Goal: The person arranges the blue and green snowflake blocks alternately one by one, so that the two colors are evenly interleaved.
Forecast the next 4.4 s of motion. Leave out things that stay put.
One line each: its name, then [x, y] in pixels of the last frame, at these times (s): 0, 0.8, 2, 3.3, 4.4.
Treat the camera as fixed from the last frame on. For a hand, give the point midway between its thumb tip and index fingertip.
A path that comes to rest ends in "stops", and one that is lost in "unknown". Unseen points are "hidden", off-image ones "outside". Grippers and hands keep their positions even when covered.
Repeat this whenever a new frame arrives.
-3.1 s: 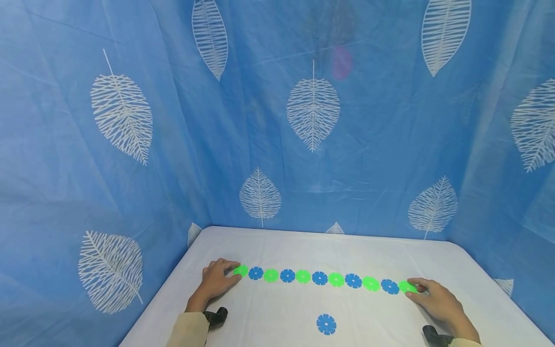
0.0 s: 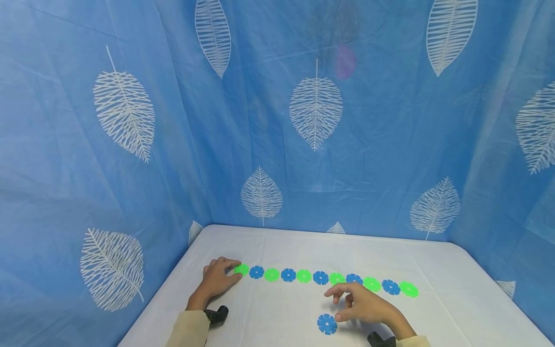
blue snowflake block: [327, 324] [327, 324] [327, 324] [346, 293] [424, 265]
right hand: [334, 308] [330, 318] [330, 326] [348, 295] [430, 269]

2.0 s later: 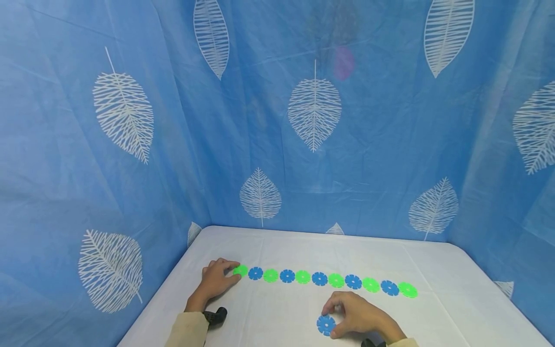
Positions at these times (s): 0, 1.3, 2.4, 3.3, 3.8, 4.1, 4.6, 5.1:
blue snowflake block: [326, 325] [345, 293] [423, 266] [426, 287] stops
right hand: [329, 327] [347, 296] [428, 270] [432, 292] [430, 295] [431, 297] [431, 292] [434, 278]

